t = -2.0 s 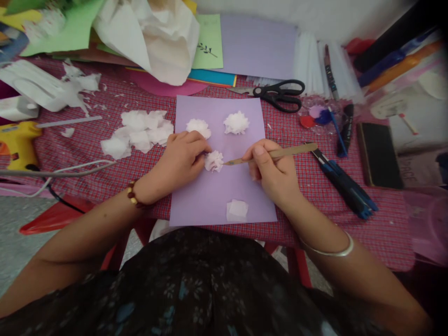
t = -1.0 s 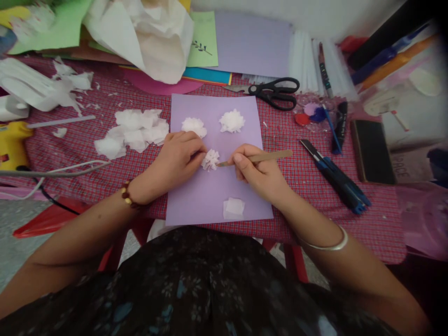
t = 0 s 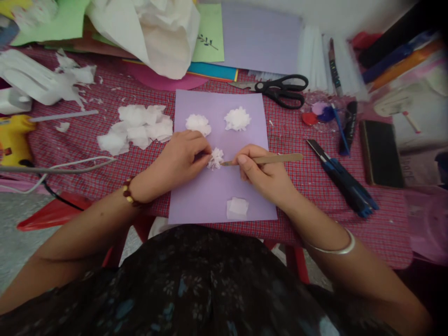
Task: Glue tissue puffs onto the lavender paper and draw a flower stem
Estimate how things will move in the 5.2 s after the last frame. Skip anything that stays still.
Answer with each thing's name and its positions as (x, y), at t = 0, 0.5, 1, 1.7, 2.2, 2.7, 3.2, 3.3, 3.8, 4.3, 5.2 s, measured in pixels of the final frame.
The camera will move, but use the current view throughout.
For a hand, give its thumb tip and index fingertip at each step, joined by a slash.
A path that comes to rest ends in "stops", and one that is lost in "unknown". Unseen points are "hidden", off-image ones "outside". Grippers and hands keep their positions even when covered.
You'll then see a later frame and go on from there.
flat wooden stick tool: (262, 160) (262, 160) (262, 161) (262, 165) (261, 167) (277, 158) (271, 151) (272, 151) (274, 150) (270, 160) (266, 167)
white tissue square: (239, 205) (239, 205) (239, 205) (239, 205) (239, 205) (239, 205) (239, 205) (239, 205) (242, 207) (232, 172) (228, 171)
left hand: (209, 155)/(208, 158) (208, 156)/(208, 160) (208, 156)/(208, 159) (209, 156)/(208, 159) (209, 156)/(208, 159) (208, 149)/(209, 154) (218, 172)/(216, 176) (228, 197)/(228, 198) (240, 215)/(238, 206) (227, 177)/(221, 182) (230, 174)/(223, 168)
right hand: (237, 156)/(237, 168) (237, 157)/(237, 170) (237, 158)/(237, 170) (234, 163)/(233, 171) (233, 165)/(233, 172) (247, 150)/(245, 162) (248, 143)/(244, 161) (247, 143)/(244, 160) (249, 141)/(245, 161) (242, 155)/(239, 167) (231, 168)/(239, 177)

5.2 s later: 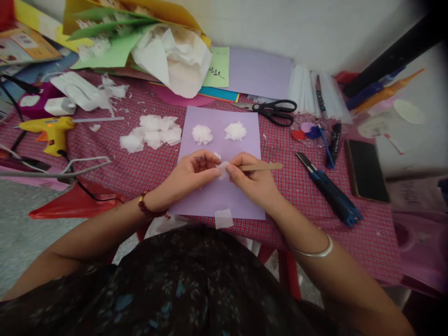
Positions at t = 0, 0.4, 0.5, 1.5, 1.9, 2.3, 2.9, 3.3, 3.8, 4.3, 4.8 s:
flat wooden stick tool: (253, 167) (248, 163) (242, 173) (246, 159) (256, 153) (249, 163) (231, 173) (247, 165) (250, 158) (264, 149) (254, 153)
white tissue square: (223, 170) (195, 119) (203, 104) (199, 172) (214, 160) (215, 162) hidden hidden hidden hidden hidden
white tissue square: (223, 219) (223, 219) (223, 219) (223, 219) (223, 219) (223, 219) (223, 219) (223, 219) (226, 222) (214, 136) (203, 169)
left hand: (223, 171)/(219, 167) (198, 126)/(190, 130) (204, 111)/(193, 113) (198, 166)/(195, 172) (205, 157)/(205, 161) (205, 156)/(204, 160) (206, 150)/(206, 151) (206, 142)/(203, 143) (221, 226)/(227, 227) (218, 131)/(211, 131) (204, 164)/(204, 166)
right hand: (225, 166)/(231, 175) (230, 163)/(228, 169) (224, 172)/(221, 174) (231, 159)/(222, 159) (242, 148)/(234, 153) (232, 160)/(223, 163) (221, 172)/(213, 173) (226, 161)/(219, 165) (230, 154)/(226, 163) (249, 139)/(240, 155) (238, 145)/(234, 160)

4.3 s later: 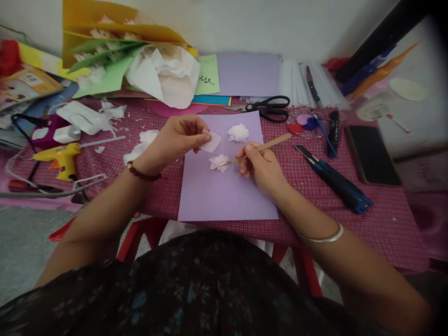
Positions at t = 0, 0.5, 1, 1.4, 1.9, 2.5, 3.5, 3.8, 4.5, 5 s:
flat wooden stick tool: (260, 148) (251, 154) (264, 150) (247, 165) (235, 184) (254, 172) (243, 180) (243, 178) (282, 150) (260, 150)
white tissue square: (211, 142) (204, 176) (219, 174) (217, 176) (218, 168) (220, 174) (220, 171) (222, 170) hidden hidden
left hand: (213, 137)/(207, 138) (205, 171)/(205, 173) (213, 171)/(217, 172) (216, 171)/(217, 171) (212, 162)/(211, 164) (211, 160)/(215, 165) (212, 173)/(217, 169) (214, 169)/(218, 167) (210, 167)/(222, 159) (156, 176)/(162, 178)
right hand: (244, 141)/(238, 157) (235, 148)/(233, 162) (247, 145)/(242, 160) (229, 164)/(227, 175) (224, 183)/(222, 188) (237, 176)/(232, 182) (226, 179)/(221, 181) (226, 178)/(221, 181) (266, 143)/(254, 156) (247, 148)/(241, 159)

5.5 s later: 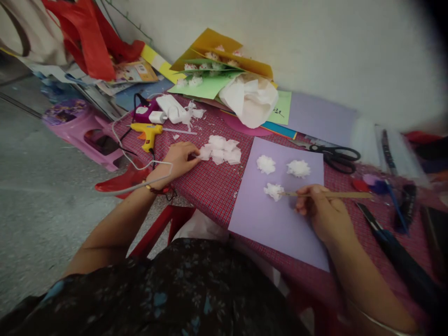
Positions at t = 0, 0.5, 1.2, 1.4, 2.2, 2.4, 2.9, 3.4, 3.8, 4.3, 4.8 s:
flat wooden stick tool: (328, 194) (334, 196) (339, 197) (334, 203) (354, 210) (340, 214) (325, 217) (317, 220) (324, 216) (351, 210) (331, 207)
white tissue square: (204, 154) (205, 141) (291, 184) (284, 177) (278, 204) (278, 206) (274, 204) (280, 197) (280, 200) (284, 199) (280, 209)
left hand: (201, 159)/(201, 158) (203, 144)/(201, 147) (290, 181)/(287, 181) (281, 174)/(280, 173) (277, 201)/(272, 200) (277, 201)/(273, 200) (273, 198)/(277, 194) (276, 188)/(275, 189) (282, 199)/(276, 192) (275, 191)/(276, 190) (283, 181)/(275, 185)
right hand: (311, 186)/(299, 193) (312, 186)/(299, 194) (322, 185)/(308, 199) (317, 194)/(302, 206) (335, 196)/(320, 211) (319, 201)/(305, 211) (302, 207)/(294, 215) (299, 209)/(292, 215) (304, 205)/(296, 211) (332, 196)/(320, 204) (314, 196)/(303, 206)

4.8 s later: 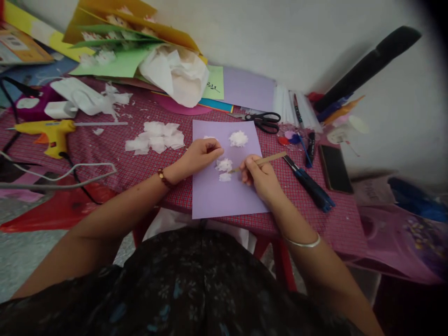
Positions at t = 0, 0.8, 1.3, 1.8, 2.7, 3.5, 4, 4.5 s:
flat wooden stick tool: (259, 162) (256, 166) (256, 166) (271, 163) (270, 163) (270, 165) (261, 165) (256, 164)
white tissue square: (225, 177) (228, 169) (230, 168) (228, 168) hidden hidden hidden hidden
white tissue square: hidden hidden hidden hidden (140, 146) (134, 140) (214, 142) (219, 158)
left hand: (223, 152)/(218, 158) (224, 170)/(224, 163) (224, 168)/(224, 163) (224, 167)/(225, 162) (132, 151)/(138, 143) (132, 133)/(131, 137) (211, 145)/(211, 134) (217, 157)/(217, 157)
right hand: (246, 157)/(242, 169) (241, 162)/(237, 171) (243, 162)/(237, 171) (257, 157)/(250, 168) (253, 157)/(249, 166) (252, 160)/(246, 170) (250, 158)/(240, 166) (244, 158)/(238, 167)

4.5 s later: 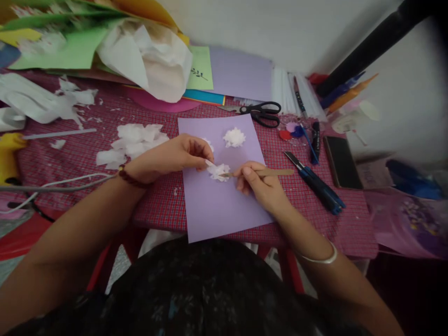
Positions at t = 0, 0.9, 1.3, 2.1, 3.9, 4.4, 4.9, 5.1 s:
flat wooden stick tool: (258, 173) (269, 166) (265, 178) (250, 199) (279, 167) (275, 168) (285, 168) (282, 159)
white tissue square: (212, 168) (213, 189) (216, 180) (215, 178) (220, 180) stops
left hand: (209, 167)/(210, 166) (211, 183)/(218, 170) (209, 176)/(219, 167) (214, 173)/(219, 165) unknown
right hand: (243, 167)/(236, 176) (261, 156)/(252, 168) (248, 172)/(241, 183) (232, 192)/(231, 198) (257, 154)/(253, 169) (259, 158)/(251, 172) (266, 157)/(255, 172) (266, 153)/(256, 166)

